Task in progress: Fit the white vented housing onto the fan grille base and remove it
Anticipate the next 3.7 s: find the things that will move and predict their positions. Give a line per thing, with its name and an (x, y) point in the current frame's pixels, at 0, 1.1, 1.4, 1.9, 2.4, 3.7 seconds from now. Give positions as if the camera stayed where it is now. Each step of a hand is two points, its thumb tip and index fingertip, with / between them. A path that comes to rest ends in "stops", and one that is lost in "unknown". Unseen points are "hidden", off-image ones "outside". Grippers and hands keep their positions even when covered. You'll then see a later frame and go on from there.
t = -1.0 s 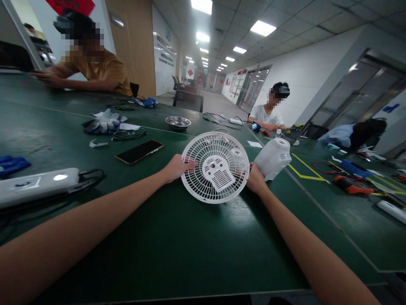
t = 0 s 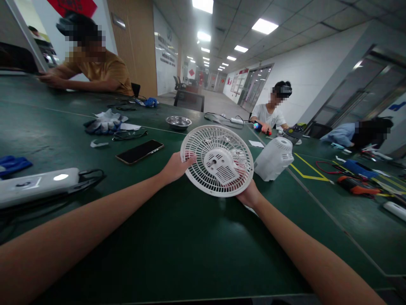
white round fan grille base with motor: (217, 161) (204, 179) stops

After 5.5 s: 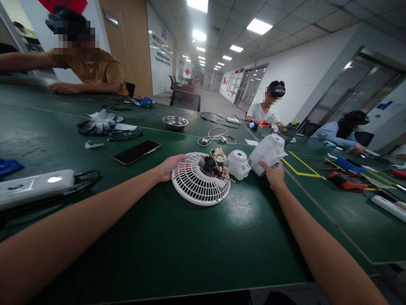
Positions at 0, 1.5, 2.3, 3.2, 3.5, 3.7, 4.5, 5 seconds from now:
stack of white vented housings: (267, 153) (267, 154) (267, 154) (276, 140) (247, 149) (249, 149) (269, 151) (263, 157)
right hand: (261, 162)/(271, 157) (260, 163)/(272, 159) (260, 163)/(272, 159) (266, 151)/(279, 149) (244, 156)/(256, 154) (245, 157)/(256, 154) (273, 153)/(289, 146) (259, 156)/(278, 143)

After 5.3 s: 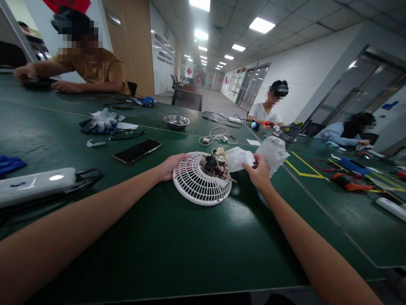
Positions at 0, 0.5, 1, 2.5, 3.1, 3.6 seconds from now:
white round fan grille base with motor: (202, 178) (202, 178) (201, 179) (199, 188) stops
white vented housing: (239, 159) (240, 158) (222, 154) (216, 165) stops
left hand: (190, 157)/(195, 158) (189, 157)/(195, 158) (190, 156)/(194, 157) (202, 175)/(205, 165) (206, 176)/(205, 164) (206, 179)/(206, 162)
right hand: (243, 163)/(250, 155) (250, 155)/(244, 157) (224, 171)/(236, 150) (221, 179)/(225, 153) stops

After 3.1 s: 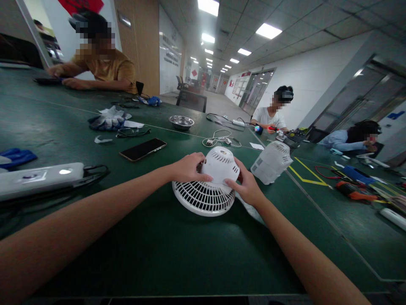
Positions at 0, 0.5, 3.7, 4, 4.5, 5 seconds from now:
white round fan grille base with motor: (203, 190) (203, 190) (220, 166) stops
stack of white vented housings: (271, 163) (271, 163) (271, 163) (271, 163) (273, 160) (287, 147)
white vented housing: (221, 168) (220, 168) (243, 161) (244, 165) (246, 168) (246, 168)
left hand: (211, 178)/(210, 166) (211, 180)/(211, 164) (204, 162)/(200, 165) stops
right hand: (225, 179)/(230, 155) (223, 182)/(230, 154) (241, 168)/(251, 154) (243, 169)/(250, 160) (264, 167)/(281, 161) (270, 157)/(286, 155)

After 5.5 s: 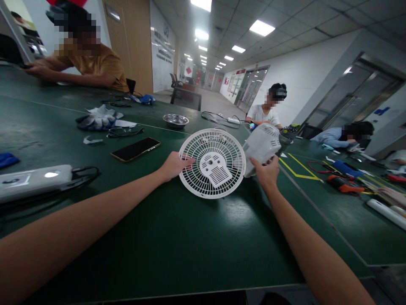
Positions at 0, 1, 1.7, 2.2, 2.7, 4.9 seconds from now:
white round fan grille base with motor: (212, 164) (212, 163) (212, 164) (213, 164) (212, 164) (205, 176)
stack of white vented housings: (261, 147) (267, 154) (265, 158) stops
white vented housing: hidden hidden (272, 142) (237, 160) (232, 157) (232, 157)
left hand: (195, 161)/(194, 162) (195, 161)/(194, 163) (195, 161)/(194, 163) (196, 161)/(194, 162) (195, 161)/(194, 162) (191, 151)/(195, 157)
right hand: (251, 158)/(266, 154) (268, 156)/(285, 150) (263, 157)/(287, 147) (233, 169)/(244, 160) (234, 168)/(240, 160) (221, 180)/(235, 161)

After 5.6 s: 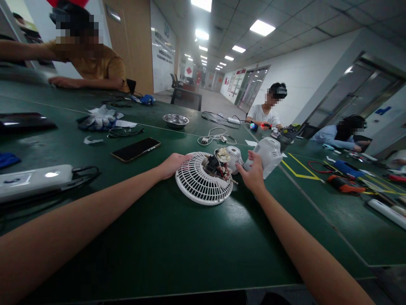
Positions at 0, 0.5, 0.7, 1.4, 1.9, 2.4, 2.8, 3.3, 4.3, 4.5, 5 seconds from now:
white round fan grille base with motor: (204, 178) (204, 178) (205, 178) (204, 181) (201, 188) stops
white vented housing: (233, 158) (238, 158) (236, 156) (218, 162) (218, 168) stops
left hand: (194, 156)/(195, 161) (194, 157)/(195, 157) (194, 157)/(195, 156) (200, 169)/(205, 153) (207, 180)/(206, 165) (206, 178)/(207, 165) (206, 179)/(207, 165) (207, 179)/(207, 165) (211, 191)/(213, 144) stops
right hand: (237, 165)/(247, 152) (242, 161)/(245, 156) (249, 157)/(241, 159) (224, 177)/(232, 152) (221, 181)/(227, 157) (219, 179)/(225, 157) (219, 180)/(225, 156) (218, 181)/(225, 155) (221, 188)/(225, 155) stops

